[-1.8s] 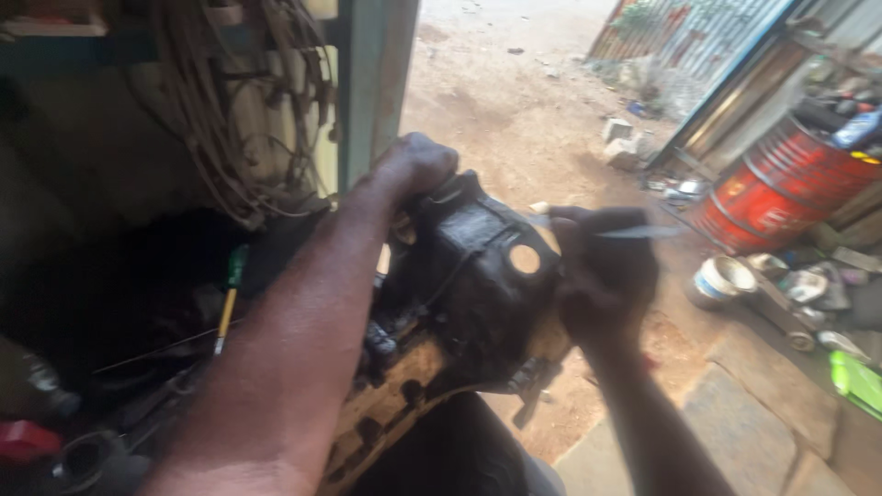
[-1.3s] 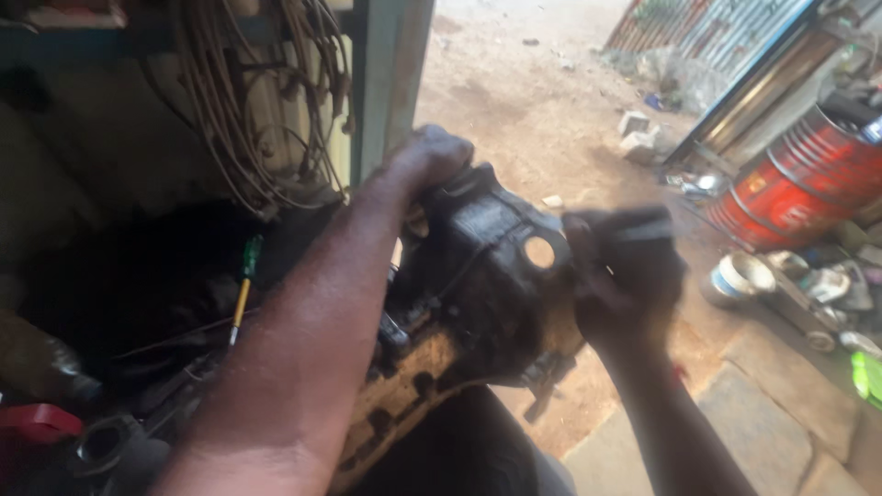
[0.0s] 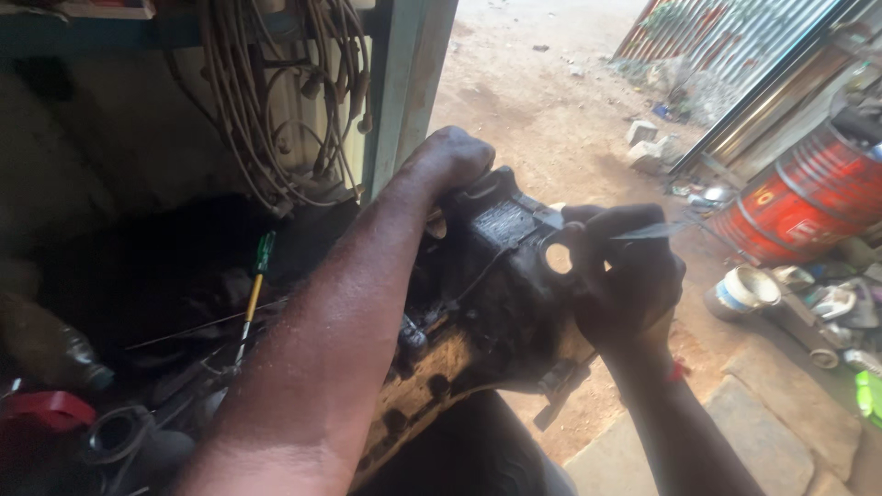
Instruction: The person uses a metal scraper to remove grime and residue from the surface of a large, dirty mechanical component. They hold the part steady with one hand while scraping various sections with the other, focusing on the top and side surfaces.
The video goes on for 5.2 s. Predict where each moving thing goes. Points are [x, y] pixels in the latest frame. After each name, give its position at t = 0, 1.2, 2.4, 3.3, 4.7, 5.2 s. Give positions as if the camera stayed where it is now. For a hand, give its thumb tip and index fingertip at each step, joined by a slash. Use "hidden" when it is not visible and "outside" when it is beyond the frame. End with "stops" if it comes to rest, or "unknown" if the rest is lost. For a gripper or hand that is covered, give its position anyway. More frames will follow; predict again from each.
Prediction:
flat metal scraper blade: [620, 231] [606, 187] [584, 154] [562, 155] [536, 176] [531, 172]
right hand: [567, 214]/[570, 215] [566, 189]/[582, 180] [542, 154]/[564, 147] [524, 164]/[534, 163] [513, 183]/[513, 183] [511, 170]/[514, 167]

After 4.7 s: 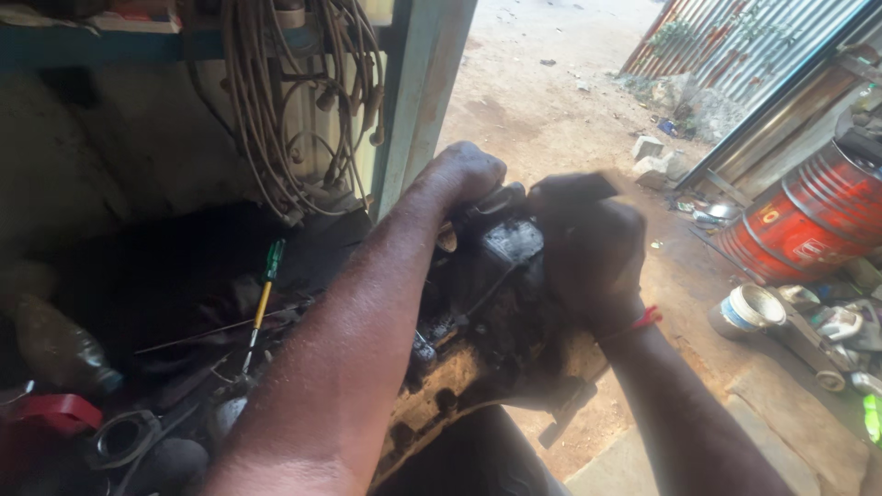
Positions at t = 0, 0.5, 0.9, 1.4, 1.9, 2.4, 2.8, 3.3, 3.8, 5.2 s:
flat metal scraper blade: [554, 197] [550, 193] [591, 162] [542, 184] [566, 188] [610, 218] [568, 235] [608, 200] [581, 194] [542, 196]
left hand: [492, 181]/[489, 195] [498, 168]/[493, 178] [497, 168]/[493, 177] [501, 179]/[500, 180] [502, 178]/[499, 190] [501, 172]/[498, 182] [504, 172]/[503, 177] [502, 174]/[500, 179] [493, 186]/[489, 188] [498, 190]/[494, 188]
right hand: [531, 203]/[531, 203] [530, 190]/[532, 187] [560, 180]/[545, 169] [525, 190]/[523, 187] [549, 194]/[545, 191] [581, 227]/[570, 224] [541, 244]/[537, 229] [566, 225]/[567, 217] [565, 198]/[555, 198] [527, 205]/[517, 202]

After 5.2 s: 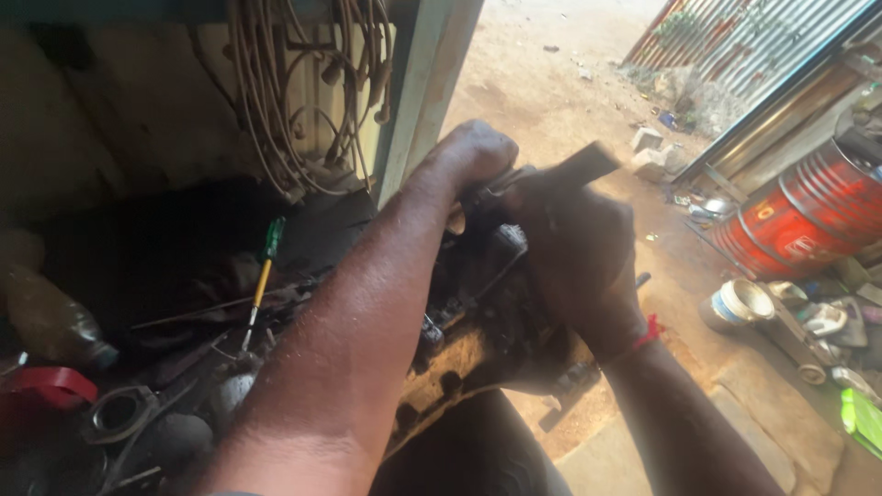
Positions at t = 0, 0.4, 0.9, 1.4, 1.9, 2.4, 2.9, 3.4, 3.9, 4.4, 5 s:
flat metal scraper blade: [549, 182] [599, 172] [667, 212] [682, 234] [607, 299] [631, 300] [647, 285] [671, 296] [643, 314] [642, 292] [624, 306]
left hand: [497, 176]/[493, 175] [489, 166]/[488, 168] [500, 157]/[497, 167] [498, 162]/[500, 170] [497, 153]/[496, 160] [500, 158]/[500, 165] [497, 164]/[494, 169] [495, 163]/[495, 170] [498, 165]/[497, 169] [491, 171]/[492, 173] [498, 158]/[497, 165]
right hand: [533, 191]/[523, 187] [560, 185]/[548, 183] [626, 208]/[628, 202] [634, 224]/[627, 220] [583, 257]/[585, 259] [598, 274]/[586, 254] [608, 254]/[593, 237] [623, 271]/[626, 251] [600, 282]/[598, 260] [607, 263]/[593, 245] [585, 274]/[577, 251]

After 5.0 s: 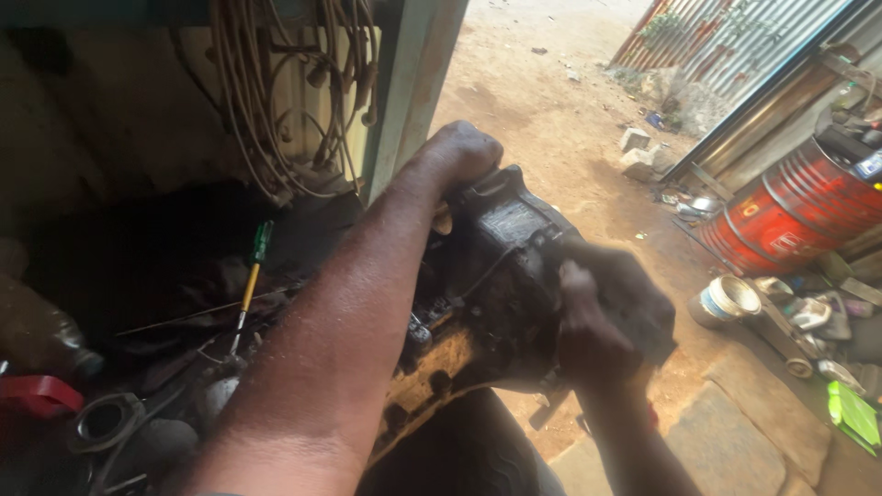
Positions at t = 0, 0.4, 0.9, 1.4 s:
flat metal scraper blade: [613, 300] [629, 319] [632, 311] [584, 299]
right hand: [574, 269]/[565, 247] [600, 293]/[586, 279] [586, 277]/[573, 266] [560, 278]/[541, 269]

